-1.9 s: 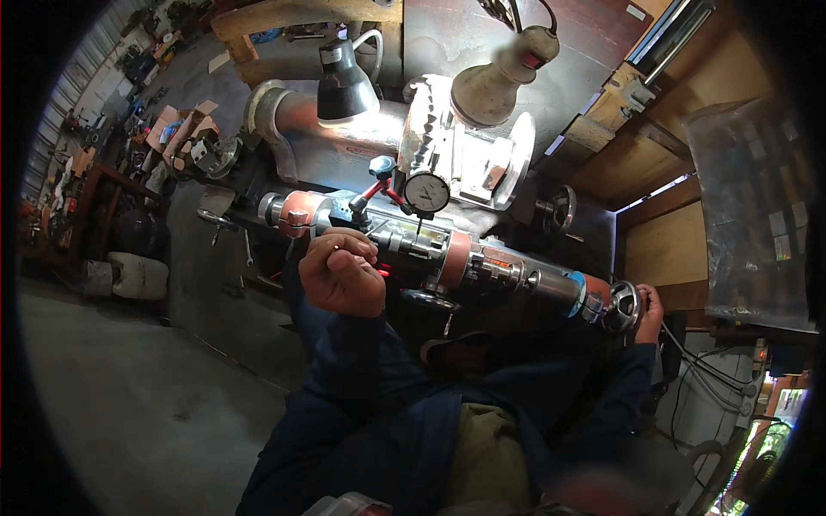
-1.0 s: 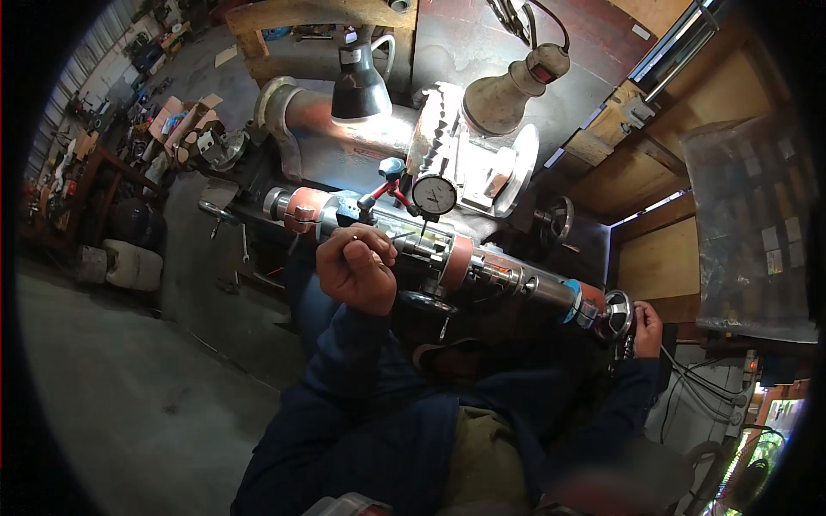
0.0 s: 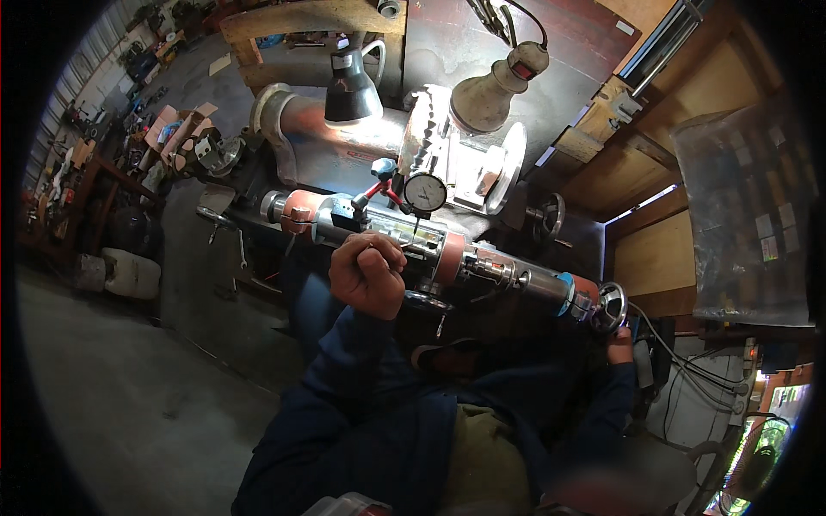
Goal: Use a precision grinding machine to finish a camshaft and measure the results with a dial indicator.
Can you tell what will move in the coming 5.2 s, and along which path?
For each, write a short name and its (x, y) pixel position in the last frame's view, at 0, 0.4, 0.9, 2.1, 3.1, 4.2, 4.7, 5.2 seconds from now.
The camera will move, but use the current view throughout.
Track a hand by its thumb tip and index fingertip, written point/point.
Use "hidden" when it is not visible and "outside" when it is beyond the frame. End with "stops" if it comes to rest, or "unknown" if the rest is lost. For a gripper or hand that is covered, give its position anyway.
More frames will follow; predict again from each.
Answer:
long hex key: hidden hidden (502, 207) (486, 225) (470, 203) (487, 228) (524, 226) (494, 229)
left hand: (372, 259)/(379, 243) (493, 333)/(485, 311) (422, 253)/(425, 262) (475, 236)/(474, 226) (478, 232)/(467, 233) (420, 259)/(416, 232) (405, 249)/(417, 264) (420, 257)/(420, 266)
right hand: (605, 319)/(603, 314) (484, 338)/(481, 310) (502, 199)/(500, 198) (482, 216)/(483, 216) (469, 214)/(463, 210) (506, 187)/(499, 191) (554, 184)/(547, 164) (518, 190)/(509, 185)

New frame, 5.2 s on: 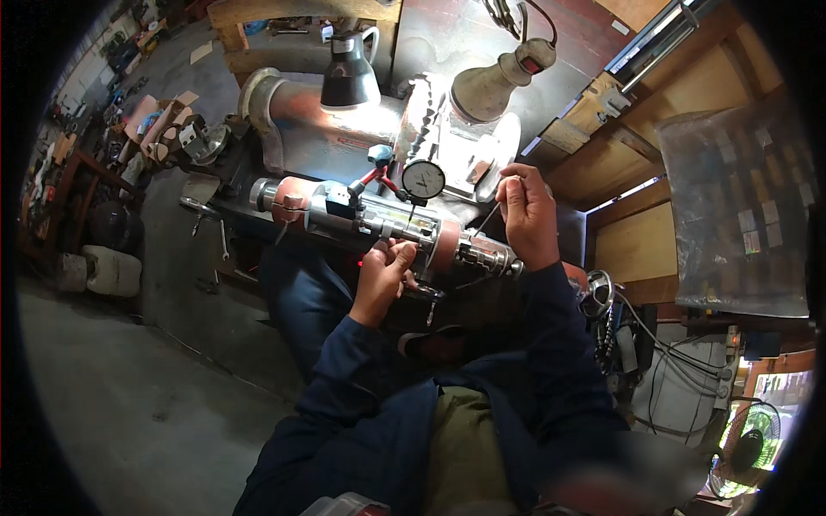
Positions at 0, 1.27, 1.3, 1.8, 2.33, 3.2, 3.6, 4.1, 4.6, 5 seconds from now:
long hex key: (489, 217) (481, 219) (480, 220) (480, 222) (484, 218) (484, 223) (484, 224) (481, 233) (479, 220) hidden
left hand: (413, 245)/(412, 253) (420, 247)/(420, 228) (420, 247)/(421, 228) (420, 248)/(420, 228) (423, 249)/(420, 228) (422, 250)/(421, 228) (421, 250)/(421, 228) (420, 244)/(420, 219) (423, 251)/(424, 226) (406, 244)/(415, 254)
right hand: (513, 179)/(504, 174) (525, 186)/(501, 175) (529, 192)/(505, 178) (504, 174)/(484, 170) (502, 168)/(491, 170) (528, 188)/(505, 189) (525, 201)/(498, 203) (506, 219)/(490, 224) (501, 203)/(483, 209) (618, 245)/(616, 236)

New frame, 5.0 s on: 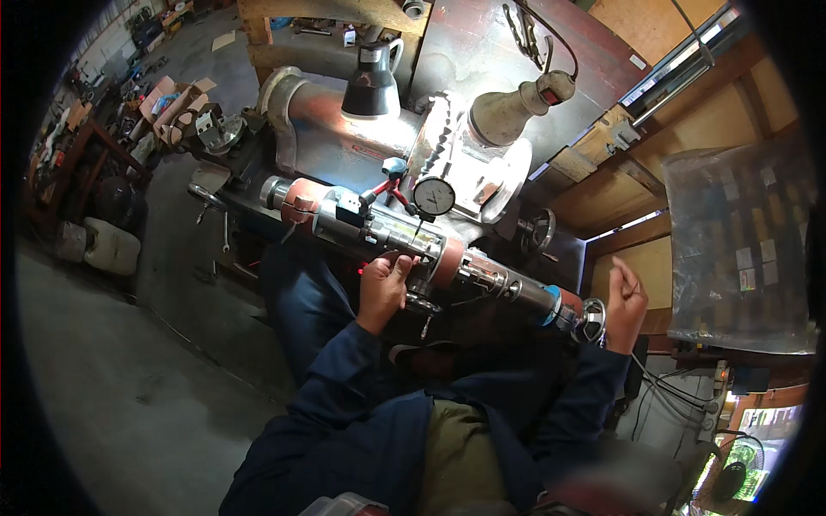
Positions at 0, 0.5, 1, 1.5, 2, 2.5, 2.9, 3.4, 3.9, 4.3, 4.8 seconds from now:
long hex key: hidden hidden hidden hidden (494, 249) (475, 251) (472, 249) (476, 246) (476, 246) (504, 240) hidden
left hand: (409, 257)/(417, 267) (397, 250)/(405, 261) (403, 254)/(406, 255) (417, 262)/(414, 248) (419, 261)/(413, 242) (421, 262)/(418, 248) (422, 260)/(419, 247) (423, 261)/(419, 243) (419, 259)/(418, 239) (424, 259)/(421, 243) (406, 256)/(413, 269)
right hand: (615, 275)/(614, 267) (586, 330)/(585, 327) (602, 344)/(600, 340) (632, 304)/(631, 297) (504, 245)/(502, 244) (481, 249)/(480, 245) (480, 253)/(480, 247) (476, 250)/(488, 250) (474, 249)/(492, 254) (509, 236)/(517, 241) (597, 329)/(597, 324)

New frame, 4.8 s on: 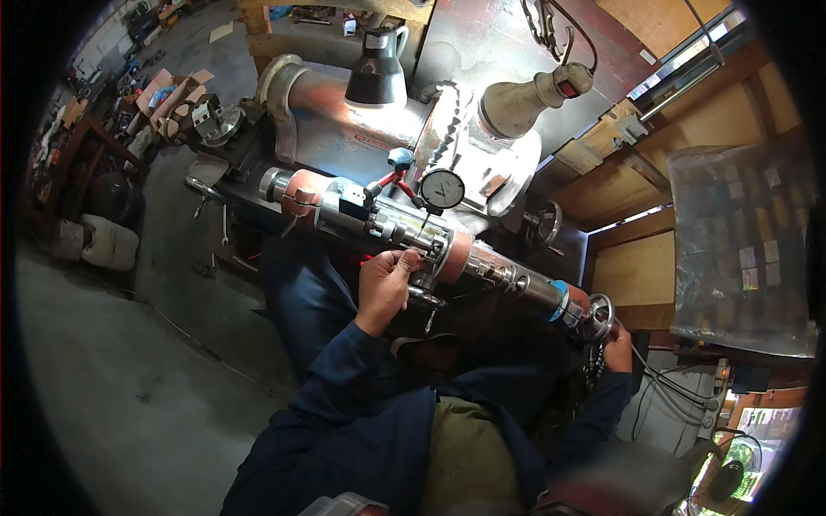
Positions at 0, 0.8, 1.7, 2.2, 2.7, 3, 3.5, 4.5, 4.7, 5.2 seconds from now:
long hex key: hidden hidden hidden hidden hidden (626, 258) (484, 245) stops
left hand: (412, 250)/(419, 263) (407, 257)/(409, 256) (420, 256)/(414, 248) (424, 256)/(417, 244) (427, 258)/(421, 241) (427, 257)/(421, 237) (429, 256)/(420, 231) stops
right hand: (601, 325)/(602, 319) (617, 322)/(614, 318) (596, 308)/(591, 306) (596, 336)/(592, 332) (623, 309)/(615, 310) (621, 263)/(620, 255) (491, 244)/(489, 239) (488, 249)/(491, 243) stops

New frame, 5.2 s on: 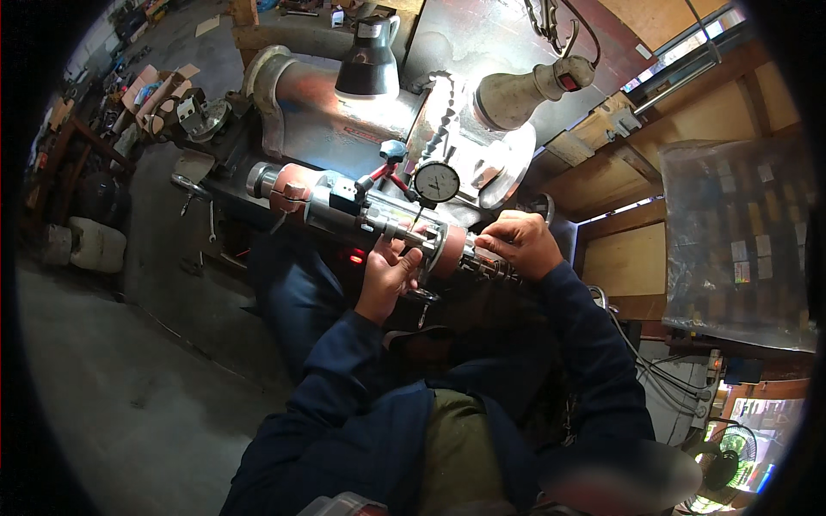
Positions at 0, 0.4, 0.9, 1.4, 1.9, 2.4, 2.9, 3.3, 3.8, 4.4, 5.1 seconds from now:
long hex key: (480, 236) hidden hidden hidden hidden hidden hidden hidden hidden (556, 338) hidden
left hand: (418, 249)/(410, 221) (421, 250)/(414, 222) (408, 246)/(413, 248) (402, 250)/(407, 254) (435, 289)/(427, 295) (435, 286)/(426, 296) (434, 285)/(425, 291) (434, 285)/(425, 291) (442, 321)/(433, 317) (518, 341)/(533, 319) (412, 241)/(406, 238)
right hand: (480, 242)/(487, 236) (485, 230)/(488, 228) (613, 286)/(612, 279) (583, 317)/(583, 312) (609, 317)/(605, 313) (605, 290)/(599, 290) (585, 308)/(581, 304) (599, 329)/(595, 325) (609, 291)/(602, 292) (599, 330)/(575, 308) (598, 291)/(601, 282)

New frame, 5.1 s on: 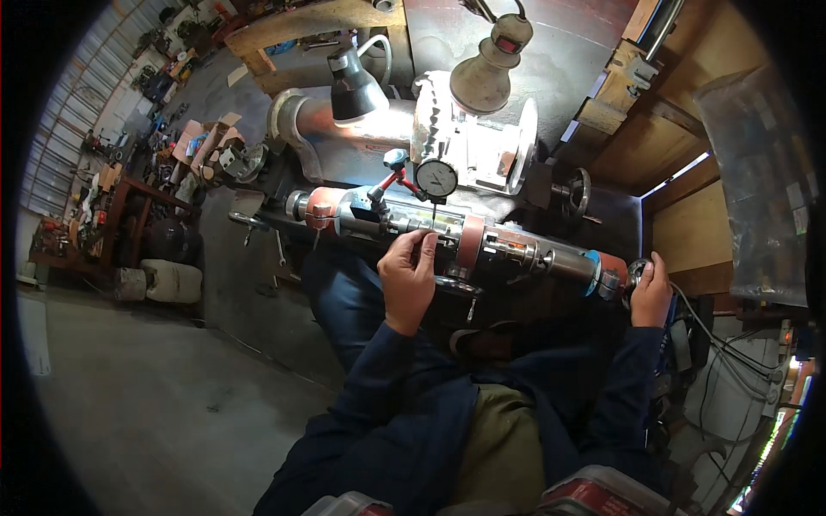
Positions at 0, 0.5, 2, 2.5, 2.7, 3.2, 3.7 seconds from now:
left hand: (434, 237)/(431, 236) (447, 235)/(440, 235) (443, 239)/(442, 237) (419, 247)/(413, 241) stops

